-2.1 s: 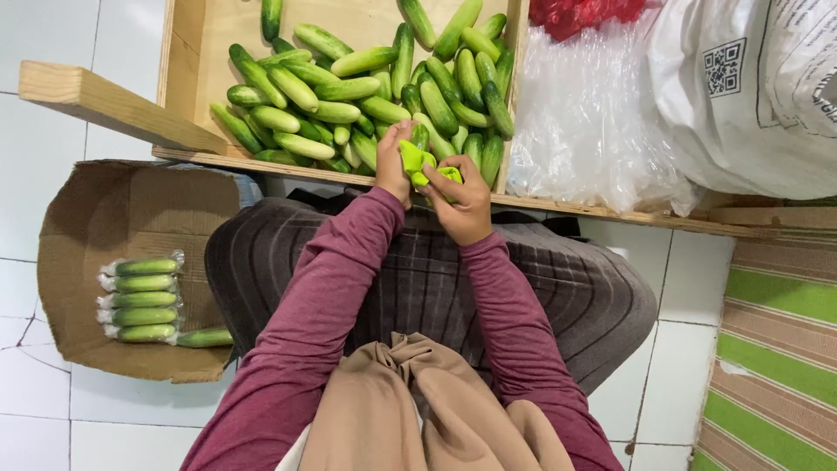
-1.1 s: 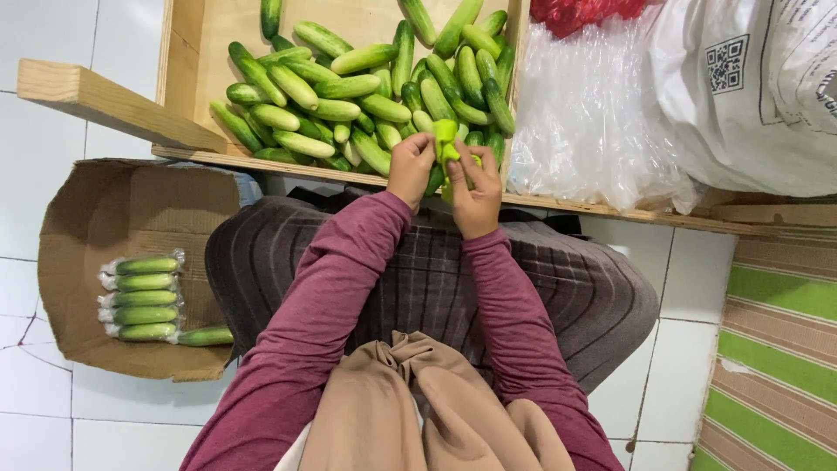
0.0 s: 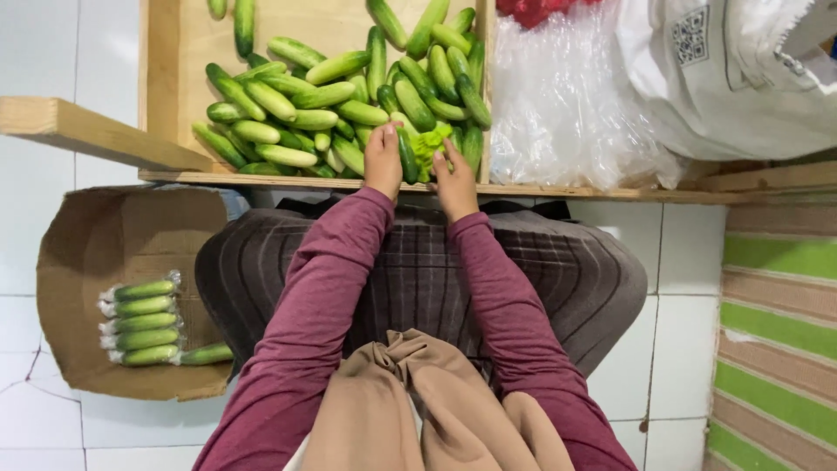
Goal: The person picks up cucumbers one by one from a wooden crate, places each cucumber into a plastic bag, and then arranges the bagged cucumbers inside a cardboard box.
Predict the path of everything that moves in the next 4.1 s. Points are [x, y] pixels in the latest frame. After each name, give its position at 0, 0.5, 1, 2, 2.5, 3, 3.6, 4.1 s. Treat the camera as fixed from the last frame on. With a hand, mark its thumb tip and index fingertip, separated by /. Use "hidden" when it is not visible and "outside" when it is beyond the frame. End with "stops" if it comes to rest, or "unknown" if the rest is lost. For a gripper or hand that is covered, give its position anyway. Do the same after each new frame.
lime green cloth: [430, 144] [419, 157] stops
dark green cucumber: [407, 156] [487, 189] [573, 236] [570, 208] [569, 217] [552, 212] [506, 160] [504, 164]
clear plastic bag: hidden hidden hidden [574, 74] [554, 85] [476, 182] [449, 148] [444, 149]
left hand: [389, 126]/[400, 123] [481, 162]/[477, 160] [567, 148]/[564, 135] [563, 122]/[537, 81] [518, 157]/[520, 139] [436, 199]/[452, 195] [435, 163]/[424, 156] [420, 148]/[424, 145]
right hand: [434, 151]/[444, 139] [480, 193]/[484, 180] [567, 237]/[574, 220] [565, 206]/[567, 191] [563, 224]/[573, 202] [513, 205]/[530, 208] [471, 154]/[491, 148] [461, 168]/[486, 151]

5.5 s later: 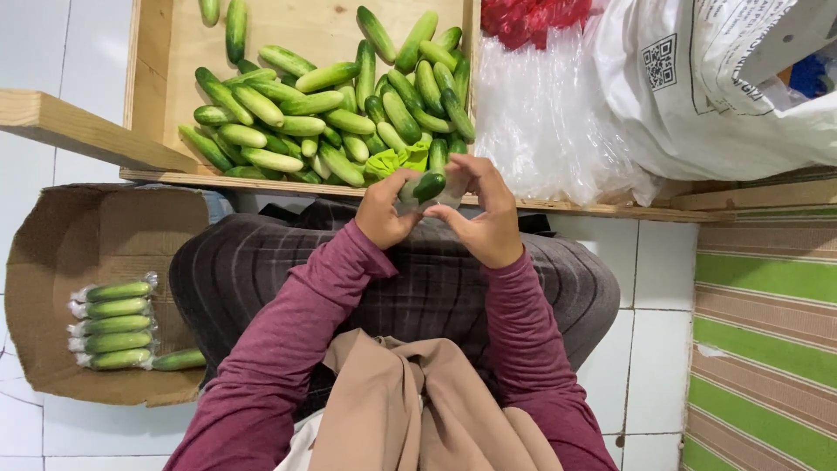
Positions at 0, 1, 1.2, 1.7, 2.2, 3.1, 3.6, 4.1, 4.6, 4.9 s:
dark green cucumber: [426, 187] [412, 191] [401, 194] [402, 178] [381, 180] [413, 197] [418, 202] [393, 178] [403, 181] [407, 180]
clear plastic bag: [434, 183] [439, 158] [404, 124] [403, 121] [385, 120] [443, 175] [447, 180] [426, 127] [409, 119] [412, 118]
left hand: [436, 203]/[429, 179] [434, 191]/[428, 183] [415, 172]/[407, 168] [414, 171]/[408, 157] [395, 161]/[390, 163] [436, 199]/[424, 196] [444, 215]/[429, 205] [412, 166]/[410, 176] [414, 162]/[415, 163] [417, 165]/[419, 160]
right hand: [424, 204]/[451, 155] [469, 192]/[502, 124] [412, 210]/[422, 176] [418, 193]/[421, 181] [413, 205]/[412, 197] [522, 141]/[515, 135] [474, 161]/[482, 150] [503, 144]/[490, 128] [446, 163]/[438, 148] [448, 164]/[446, 146]

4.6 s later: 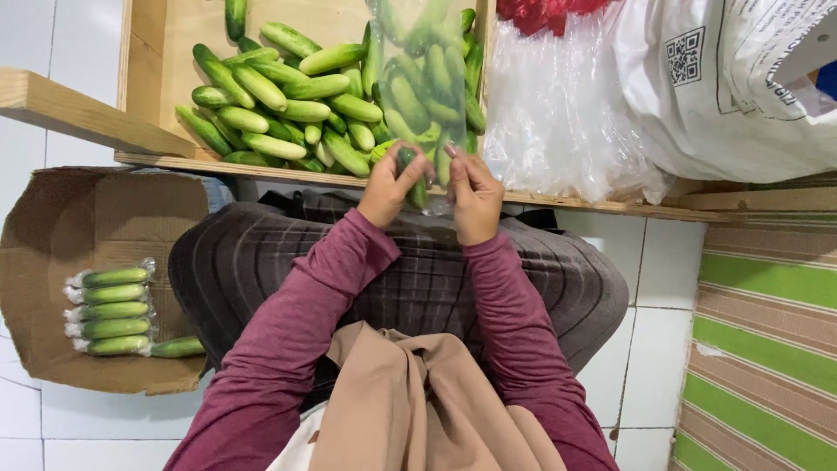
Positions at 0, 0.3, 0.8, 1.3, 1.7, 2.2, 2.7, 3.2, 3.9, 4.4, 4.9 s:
dark green cucumber: [412, 177] [417, 177] [410, 181] [410, 172] [409, 179] [408, 171] [407, 174] [408, 168] [401, 175] [385, 193] hidden
clear plastic bag: [421, 111] [424, 111] [409, 112] [406, 110] [399, 115] [405, 110] [395, 108] [416, 108] [381, 117] [359, 128] [444, 168]
left hand: [425, 158]/[425, 157] [427, 161]/[430, 156] [417, 159]/[415, 161] [418, 159]/[421, 149] [415, 159]/[421, 157] [411, 159]/[420, 147] [410, 157]/[422, 150] [422, 156]/[415, 138] [408, 148]/[420, 134] [325, 139]/[400, 136] [394, 180]/[436, 146]
right hand: [458, 160]/[450, 143] [460, 160]/[459, 142] [435, 179]/[439, 156] [422, 178]/[429, 153] [446, 172]/[448, 149] [412, 184]/[420, 157] [408, 186]/[419, 156] [408, 183]/[426, 147] [403, 193]/[411, 153] [397, 194]/[393, 187] [418, 190]/[451, 194]

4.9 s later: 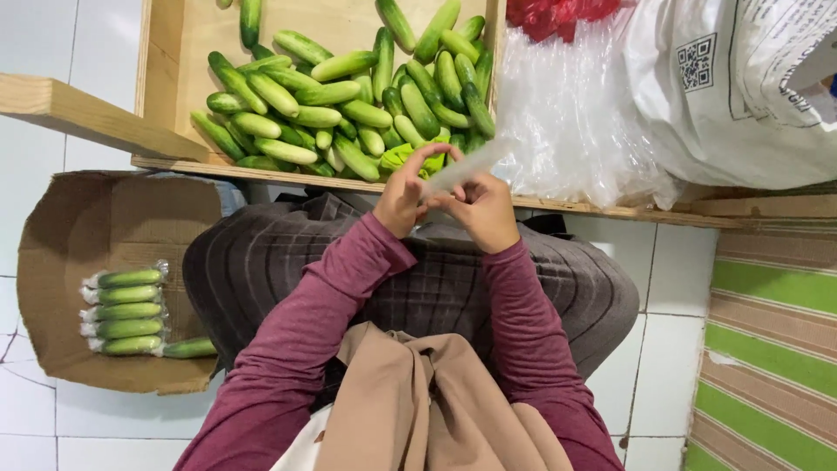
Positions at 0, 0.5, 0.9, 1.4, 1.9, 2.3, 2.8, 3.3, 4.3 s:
dark green cucumber: hidden hidden hidden hidden [437, 207] [438, 140] [435, 175] [414, 176] [449, 201]
clear plastic bag: [455, 173] [468, 178] [466, 191] [471, 180] [439, 189] [431, 141] [429, 170] [411, 170] [445, 191]
left hand: [405, 185]/[447, 152] [442, 193]/[454, 195] [443, 205]/[431, 209] [447, 195]/[448, 183] [424, 177]/[423, 160] [400, 137]/[396, 134] [423, 163]/[417, 156] [410, 155]/[410, 155] [449, 190]/[443, 170]
right hand: [429, 195]/[462, 199] [434, 185]/[443, 182] [485, 176]/[487, 182] [535, 166]/[522, 164] [496, 149]/[489, 143] [428, 174]/[426, 176] [422, 179]/[413, 182] [426, 182]/[409, 187] [452, 170]/[451, 166]

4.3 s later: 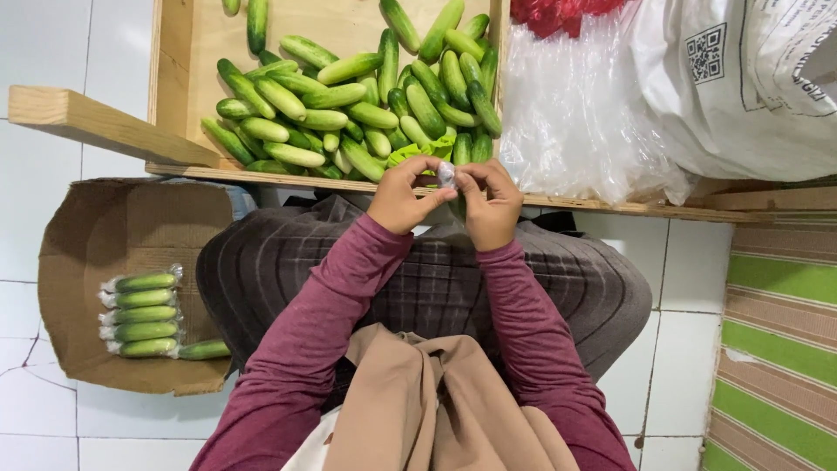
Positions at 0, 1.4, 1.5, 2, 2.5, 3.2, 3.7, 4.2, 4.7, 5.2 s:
dark green cucumber: [455, 200] [434, 203] [439, 200] [444, 218] [453, 221] [454, 202] [417, 177] [169, 244] [114, 269] [155, 261]
clear plastic bag: [451, 190] [434, 197] [439, 193] [444, 210] [455, 211] [451, 189] [409, 164] [156, 242] [104, 270] [148, 261]
left hand: [456, 189]/[448, 169] [427, 164]/[427, 155] [436, 167]/[435, 161] [452, 185]/[451, 170] [462, 204]/[464, 171] [454, 181]/[440, 146] [413, 162]/[385, 128] [188, 246]/[182, 238] [231, 262]/[208, 248] [175, 274]/[182, 277]
right hand: [458, 169]/[457, 165] [439, 170]/[435, 160] [447, 165]/[445, 156] [459, 165]/[456, 165] [487, 157]/[479, 166] [477, 153]/[456, 150] [424, 207]/[426, 171] [201, 267]/[182, 229] [138, 273]/[132, 254] [170, 265]/[167, 249]

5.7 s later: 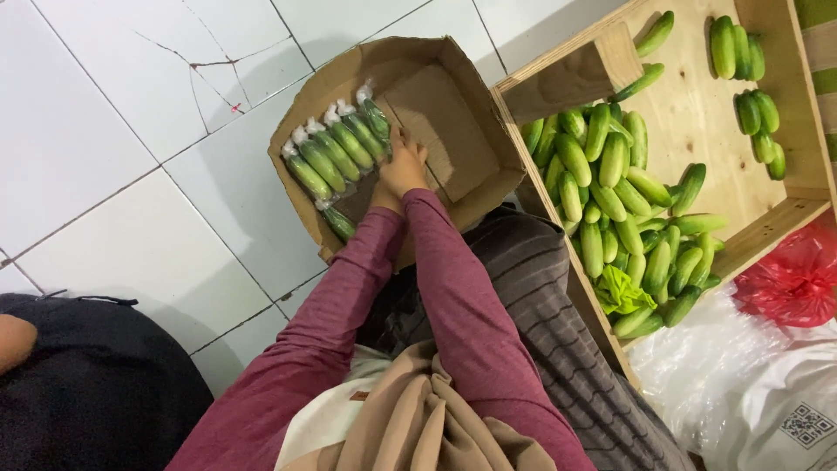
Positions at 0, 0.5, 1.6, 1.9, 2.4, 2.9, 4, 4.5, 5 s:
lime green cloth: [624, 290] [624, 290] [624, 290] [624, 290] [683, 360] [678, 355] [683, 350] [667, 341] [679, 350]
dark green cucumber: [375, 120] [384, 123] [399, 142] stops
clear plastic bag: [373, 115] [380, 117] [396, 138] stops
light green cucumber: [596, 132] [596, 132] [596, 132] [596, 132] [596, 132] [596, 132] [595, 138] [642, 151] [631, 333]
left hand: [408, 172]/[391, 156] [416, 175]/[406, 148] [627, 296]/[634, 274] [611, 296]/[612, 288] [666, 278]/[673, 275] [645, 298]/[643, 293] [618, 127]/[605, 107] [652, 161]/[642, 137] [654, 324]/[657, 325]
right hand: [381, 156]/[396, 124] [382, 159]/[403, 129] [679, 367]/[689, 361] [647, 346]/[663, 338] [679, 377]/[712, 359] [683, 363]/[707, 353] [685, 354]/[712, 347] [670, 348]/[694, 338] [708, 377]/[739, 374]

